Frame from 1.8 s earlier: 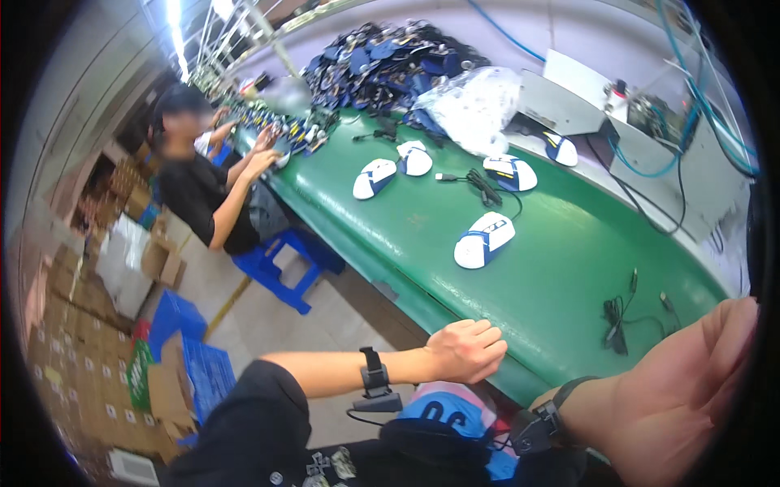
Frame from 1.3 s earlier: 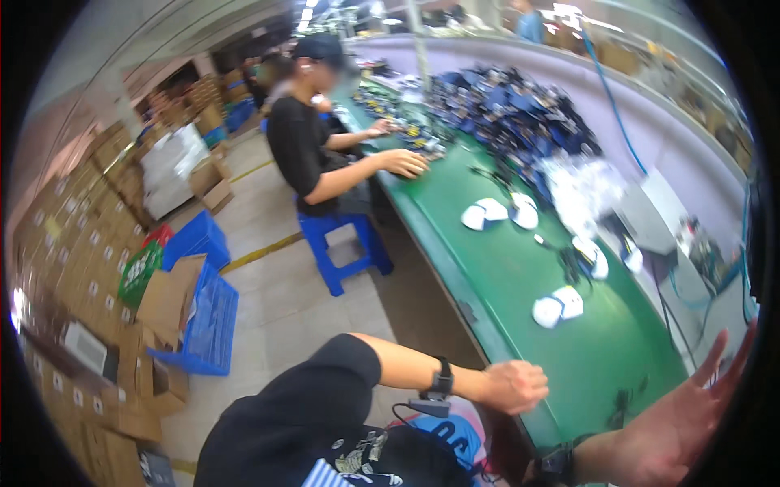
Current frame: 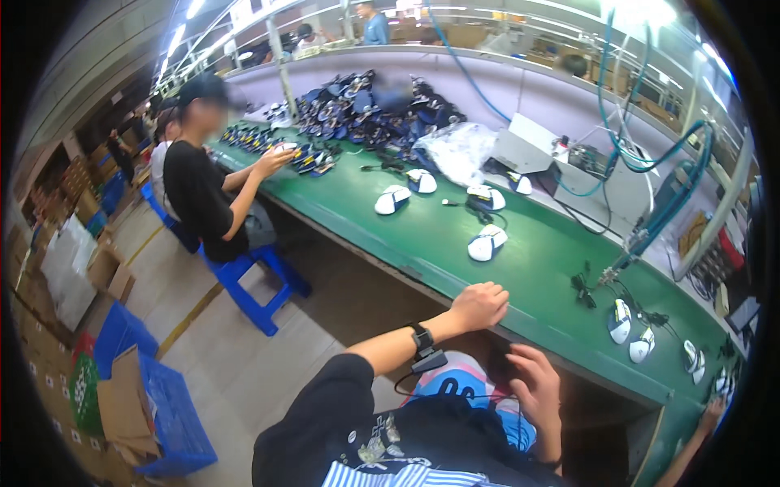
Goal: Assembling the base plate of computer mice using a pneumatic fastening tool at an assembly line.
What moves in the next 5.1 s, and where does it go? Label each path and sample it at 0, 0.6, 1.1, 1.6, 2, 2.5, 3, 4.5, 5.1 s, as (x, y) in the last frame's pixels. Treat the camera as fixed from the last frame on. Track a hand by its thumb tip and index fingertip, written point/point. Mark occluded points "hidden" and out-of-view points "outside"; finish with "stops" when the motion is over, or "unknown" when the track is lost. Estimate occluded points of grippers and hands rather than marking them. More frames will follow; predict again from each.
left hand: (505, 307)/(499, 304) (527, 276)/(535, 274) (590, 298)/(602, 288) (605, 275)/(597, 271) (604, 275)/(602, 261) (586, 274)/(589, 271) (571, 280)/(576, 282) (549, 400)/(545, 404) (497, 201)/(532, 187)
right hand: (512, 384)/(514, 358) (525, 260)/(498, 241) (626, 238)/(582, 207) (622, 247)/(585, 217) (612, 251)/(590, 219) (585, 220)/(547, 204) (575, 211)/(531, 198) (564, 208)/(550, 231) (502, 228)/(512, 188)

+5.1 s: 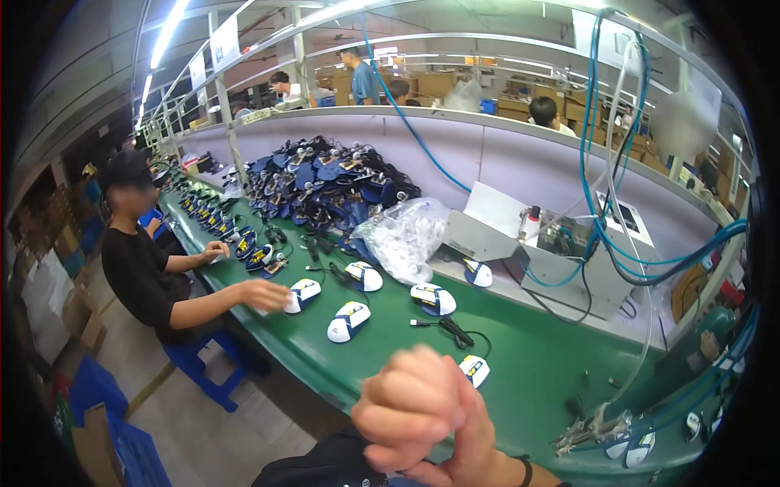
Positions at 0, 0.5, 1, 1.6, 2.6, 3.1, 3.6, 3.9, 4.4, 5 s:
white and blue wired mouse: (474, 371) (474, 371) (474, 371) (474, 371) (474, 371) (474, 371) (474, 371) (498, 382) (490, 377) (509, 377)
left hand: (376, 469)/(439, 445) outside/(545, 483) (482, 480)/(485, 472) outside (525, 485)/(549, 460) outside (542, 377)/(538, 336) (503, 410)/(497, 372) (519, 399)/(504, 369) (506, 388)/(503, 360)
right hand: (407, 455)/(430, 399) (529, 472)/(518, 485) (535, 466)/(518, 483) (560, 465)/(544, 486) unknown

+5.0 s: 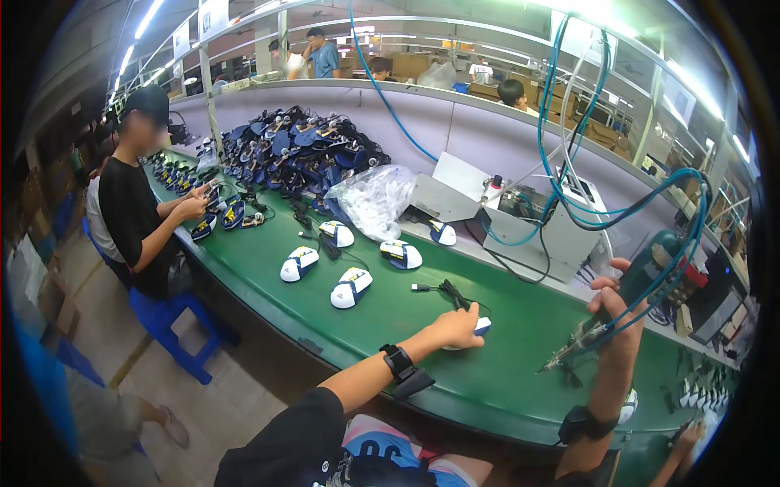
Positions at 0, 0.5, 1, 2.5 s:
teal pneumatic screwdriver: (633, 290) (609, 260) (593, 275) (567, 268)
left hand: (471, 341)/(466, 314) (481, 297)/(491, 307) (472, 294)/(494, 311) (472, 295)/(493, 317)
right hand: (605, 287)/(613, 261) (597, 252)/(597, 242) (620, 271)/(613, 258) (613, 256)/(591, 252)

